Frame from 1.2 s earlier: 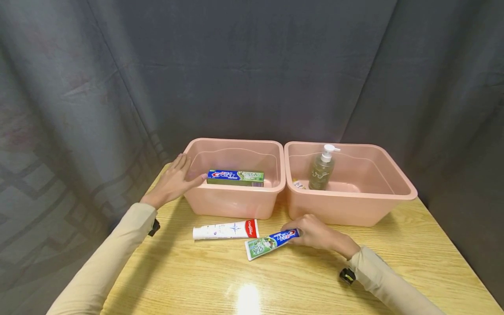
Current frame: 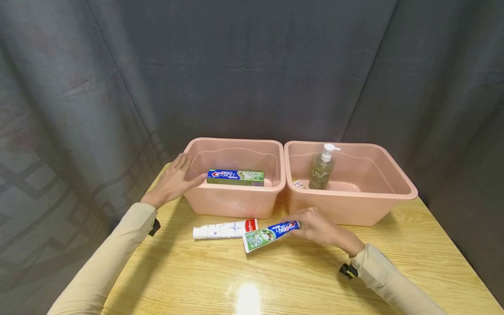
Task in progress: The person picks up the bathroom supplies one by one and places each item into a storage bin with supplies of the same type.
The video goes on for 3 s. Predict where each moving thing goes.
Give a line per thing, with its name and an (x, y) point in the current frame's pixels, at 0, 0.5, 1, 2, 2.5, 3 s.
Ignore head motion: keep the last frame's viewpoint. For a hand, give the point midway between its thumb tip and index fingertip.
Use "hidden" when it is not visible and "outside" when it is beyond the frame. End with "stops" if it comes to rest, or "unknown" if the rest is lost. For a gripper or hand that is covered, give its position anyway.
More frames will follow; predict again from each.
green and blue Crest toothpaste tube: (272, 234) (271, 230) (270, 226) (270, 216) (271, 210) (271, 203)
right hand: (288, 231) (287, 227) (287, 224) (288, 216) (291, 209) (291, 201)

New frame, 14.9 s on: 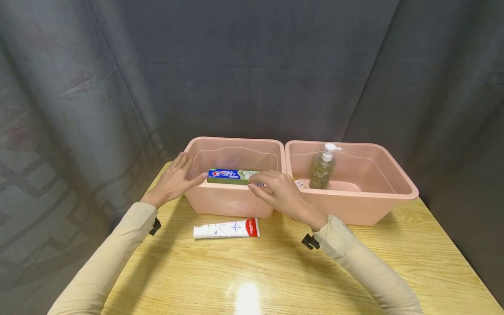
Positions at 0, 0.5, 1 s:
right hand: (251, 186) (250, 192) (248, 204)

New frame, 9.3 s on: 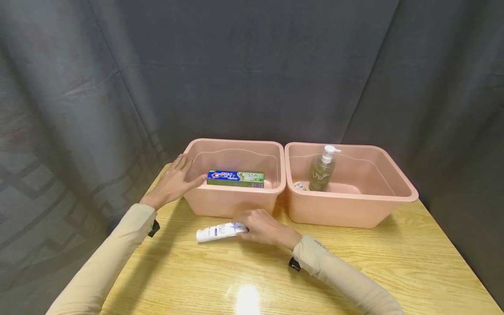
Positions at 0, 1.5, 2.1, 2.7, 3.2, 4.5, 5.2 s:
white and red Colgate toothpaste tube: (227, 230) (228, 222) (229, 219) (231, 215) (232, 210) (237, 193) (239, 181)
right hand: (239, 234) (241, 223) (242, 220) (245, 216) (247, 211) (252, 194) (256, 183)

